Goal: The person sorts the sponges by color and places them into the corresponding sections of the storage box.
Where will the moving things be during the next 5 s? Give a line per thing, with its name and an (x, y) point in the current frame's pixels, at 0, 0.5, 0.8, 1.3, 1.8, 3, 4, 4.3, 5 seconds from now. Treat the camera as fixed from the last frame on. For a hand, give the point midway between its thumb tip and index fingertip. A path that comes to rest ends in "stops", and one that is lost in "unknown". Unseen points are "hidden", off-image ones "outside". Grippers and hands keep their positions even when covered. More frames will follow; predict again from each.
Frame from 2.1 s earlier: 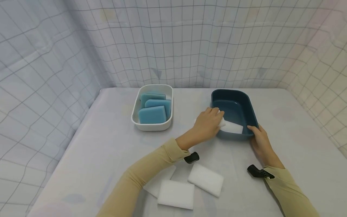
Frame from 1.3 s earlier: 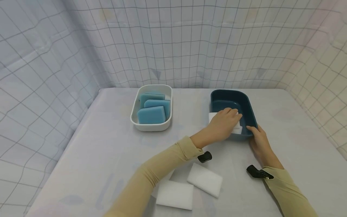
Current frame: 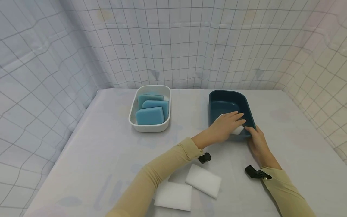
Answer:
left hand: (232, 124) (228, 123) (228, 123) (223, 123) (216, 125) (195, 129) (177, 135) (175, 137) (170, 147)

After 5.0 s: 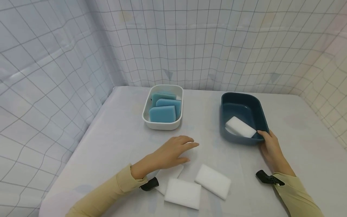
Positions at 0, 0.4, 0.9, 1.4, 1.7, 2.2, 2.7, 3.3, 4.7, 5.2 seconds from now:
white rectangular sponge: (183, 193) (183, 193) (183, 193) (183, 193) (184, 195) (183, 196) (186, 190) (191, 180) (219, 154) (225, 143)
left hand: (188, 152) (186, 161) (184, 171) (179, 184) (178, 190) (175, 193) (179, 186) (184, 177) (210, 152) (216, 141)

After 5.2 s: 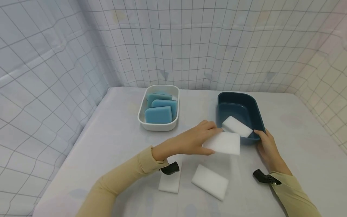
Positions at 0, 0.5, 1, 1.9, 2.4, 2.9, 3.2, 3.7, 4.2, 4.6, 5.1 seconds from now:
white rectangular sponge: (222, 143) (225, 134) (229, 126) (238, 125) stops
left hand: (212, 142) (216, 133) (220, 126) (228, 123) (230, 123) (229, 122) (226, 121) (220, 122) (206, 127) (191, 133) (182, 149)

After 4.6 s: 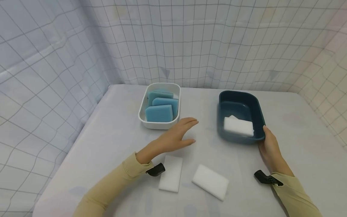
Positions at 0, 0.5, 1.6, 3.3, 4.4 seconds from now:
white rectangular sponge: (171, 174) (171, 174) (171, 175) (196, 146) (225, 130)
left hand: (191, 132) (181, 148) (168, 174) (191, 146) (218, 130)

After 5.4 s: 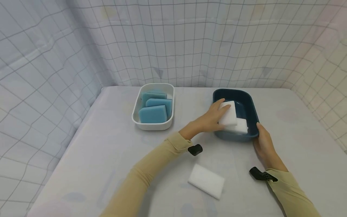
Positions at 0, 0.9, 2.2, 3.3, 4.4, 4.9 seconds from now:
left hand: (222, 116) (219, 116) (209, 131) (203, 155) (198, 176) (194, 178)

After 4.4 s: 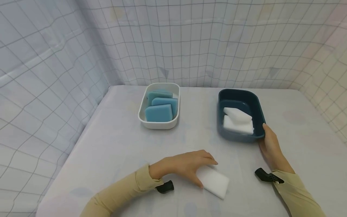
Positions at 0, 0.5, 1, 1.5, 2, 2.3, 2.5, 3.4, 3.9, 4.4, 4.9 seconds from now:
white rectangular sponge: (238, 125) (238, 125) (238, 125) (238, 125) (238, 125) (238, 125) (238, 125) (244, 115) (246, 111) stops
white rectangular sponge: (237, 115) (237, 115) (237, 115) (237, 115) (237, 115) (237, 115) (237, 115) (237, 115) (241, 102) stops
white rectangular sponge: (212, 181) (211, 181) (212, 176) (221, 152) (227, 139) (228, 136) (231, 133) (240, 125) (241, 119) (243, 114) (242, 115)
left hand: (204, 176) (200, 178) (201, 171) (210, 150) (215, 139) (217, 135) (219, 132) (227, 124) (229, 120) (230, 119) (223, 116)

